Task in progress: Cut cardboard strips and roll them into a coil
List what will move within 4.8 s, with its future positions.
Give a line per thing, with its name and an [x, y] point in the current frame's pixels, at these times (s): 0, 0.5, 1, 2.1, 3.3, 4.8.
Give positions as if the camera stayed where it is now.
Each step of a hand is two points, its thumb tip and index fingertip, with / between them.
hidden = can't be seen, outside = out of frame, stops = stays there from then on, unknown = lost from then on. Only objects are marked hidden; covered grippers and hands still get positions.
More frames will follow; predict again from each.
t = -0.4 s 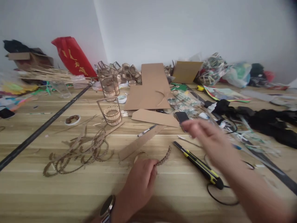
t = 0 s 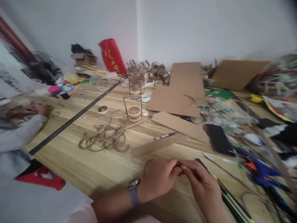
thin corrugated cardboard strip: [148, 163] [126, 164] [128, 166] [128, 164] [130, 165] [130, 167]
left hand: [179, 169]/[183, 171] [177, 173]/[172, 173] [180, 179]/[172, 179] [171, 169]/[175, 172] [172, 169]/[173, 175] [174, 171]/[175, 176]
right hand: [183, 168]/[180, 167] [178, 174]/[173, 171] [178, 177]/[175, 176] [175, 171]/[172, 170] [176, 169]/[172, 169] [177, 172]/[172, 166]

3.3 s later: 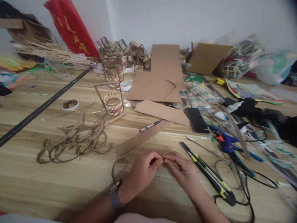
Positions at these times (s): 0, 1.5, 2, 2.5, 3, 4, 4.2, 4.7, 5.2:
left hand: [161, 160]/[163, 166] [163, 162]/[164, 167] [164, 163]/[164, 167] [162, 169]/[161, 171] [160, 165]/[155, 163] [162, 164]/[162, 161] [163, 163]/[164, 162] stops
right hand: [165, 159]/[161, 160] [166, 161]/[161, 157] [163, 162]/[165, 167] [162, 166]/[165, 172] [163, 166]/[157, 163] [166, 162]/[160, 159] [168, 162]/[160, 159] stops

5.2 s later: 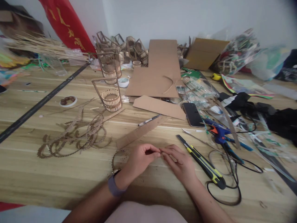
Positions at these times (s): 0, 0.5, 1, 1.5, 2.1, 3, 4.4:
left hand: [159, 154]/[161, 153] [159, 154]/[161, 155] [161, 155]/[165, 158] [160, 155]/[163, 157] [159, 157]/[155, 154] [161, 162]/[157, 158] [160, 161]/[157, 159]
right hand: [164, 153]/[158, 152] [162, 153]/[159, 154] [162, 153]/[163, 156] [162, 154]/[160, 154] [161, 157]/[161, 159] [159, 160]/[166, 167] [161, 158]/[159, 159]

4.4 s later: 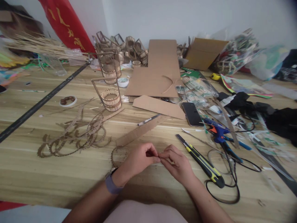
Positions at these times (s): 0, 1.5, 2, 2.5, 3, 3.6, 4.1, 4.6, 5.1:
thin corrugated cardboard strip: [112, 158] [116, 156] [117, 155] [114, 156] [118, 154] [117, 154] [118, 153] stops
left hand: [159, 160]/[156, 158] [160, 160]/[153, 157] [161, 161]/[154, 158] [157, 157]/[150, 155] [160, 160]/[152, 156] [157, 158]/[150, 154] [159, 160]/[152, 155] stops
right hand: [160, 157]/[158, 158] [162, 156]/[157, 156] [160, 157]/[159, 159] [161, 157]/[154, 152] [162, 156]/[158, 157] [160, 158]/[156, 156] [161, 157]/[156, 155] [160, 158]/[159, 159] [160, 158]/[155, 156]

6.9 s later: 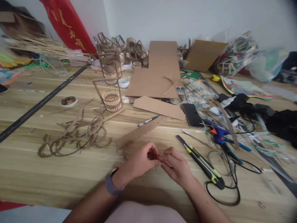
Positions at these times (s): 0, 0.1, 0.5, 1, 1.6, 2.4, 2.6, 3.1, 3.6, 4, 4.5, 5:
thin corrugated cardboard strip: [124, 152] [125, 152] [173, 126] [167, 127] [210, 170] [191, 178] [192, 183] [188, 185] [190, 188] [188, 186] stops
left hand: [160, 163]/[156, 156] [159, 160]/[157, 155] [165, 158]/[165, 158] [164, 155]/[163, 158] [165, 158]/[164, 161] [162, 177]/[156, 174] [160, 174]/[159, 172] [165, 169]/[165, 166] [163, 167]/[161, 166] [163, 168]/[162, 166] [165, 169]/[165, 167] [163, 165]/[162, 165]
right hand: [161, 159]/[157, 159] [162, 157]/[160, 159] [167, 150]/[173, 156] [160, 158]/[162, 152] [169, 154]/[168, 156] [158, 175]/[155, 171] [157, 171]/[155, 170] [158, 164]/[160, 165] [157, 164]/[159, 163] [159, 162]/[160, 163] [159, 166]/[161, 166] [161, 167]/[164, 168]

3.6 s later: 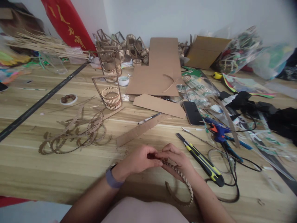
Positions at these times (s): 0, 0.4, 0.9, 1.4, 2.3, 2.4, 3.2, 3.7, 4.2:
thin corrugated cardboard strip: [189, 185] [188, 183] [188, 184] [188, 183] [183, 182] [184, 183] [184, 183] [186, 181] [179, 179]
left hand: [162, 164]/[161, 163] [162, 165]/[162, 163] [164, 167]/[165, 164] [162, 163]/[162, 162] [163, 169]/[162, 165] [164, 168]/[164, 163] [163, 159]/[163, 159] [161, 172]/[155, 167] [165, 170]/[165, 164]
right hand: [157, 162]/[158, 161] [159, 160]/[160, 161] [159, 164]/[161, 164] [161, 164]/[163, 165] [160, 163]/[156, 164] [161, 163]/[159, 163] [163, 162]/[164, 166] [154, 160]/[158, 164] [162, 164]/[161, 164]

